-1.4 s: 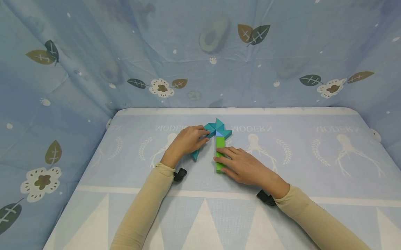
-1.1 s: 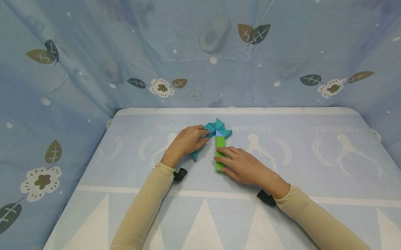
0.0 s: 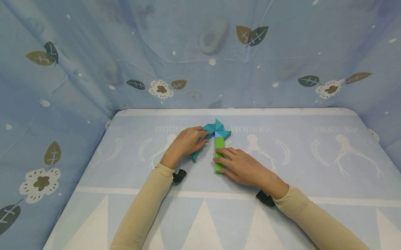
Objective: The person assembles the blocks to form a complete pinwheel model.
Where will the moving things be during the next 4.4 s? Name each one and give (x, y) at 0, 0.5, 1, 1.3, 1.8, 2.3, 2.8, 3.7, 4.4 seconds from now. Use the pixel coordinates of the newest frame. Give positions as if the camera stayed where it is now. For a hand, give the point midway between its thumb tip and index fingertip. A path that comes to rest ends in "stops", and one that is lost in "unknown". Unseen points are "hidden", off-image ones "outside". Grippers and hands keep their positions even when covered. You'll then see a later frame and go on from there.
teal triangular block: (194, 156) (194, 156) (194, 156) (194, 156) (194, 156) (195, 152) (199, 150) (201, 148) (203, 148)
left hand: (207, 138) (208, 138) (199, 131) (204, 135) (200, 145) (193, 155) (196, 155) (197, 149) (199, 155)

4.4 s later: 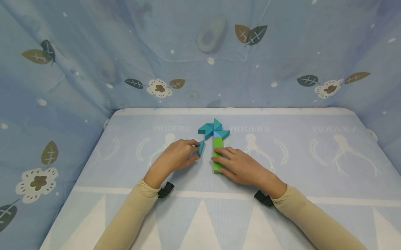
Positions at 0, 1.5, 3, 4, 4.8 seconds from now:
teal triangular block: (201, 148) (205, 145) (210, 142) stops
left hand: (197, 155) (201, 155) (206, 152) (209, 150) unknown

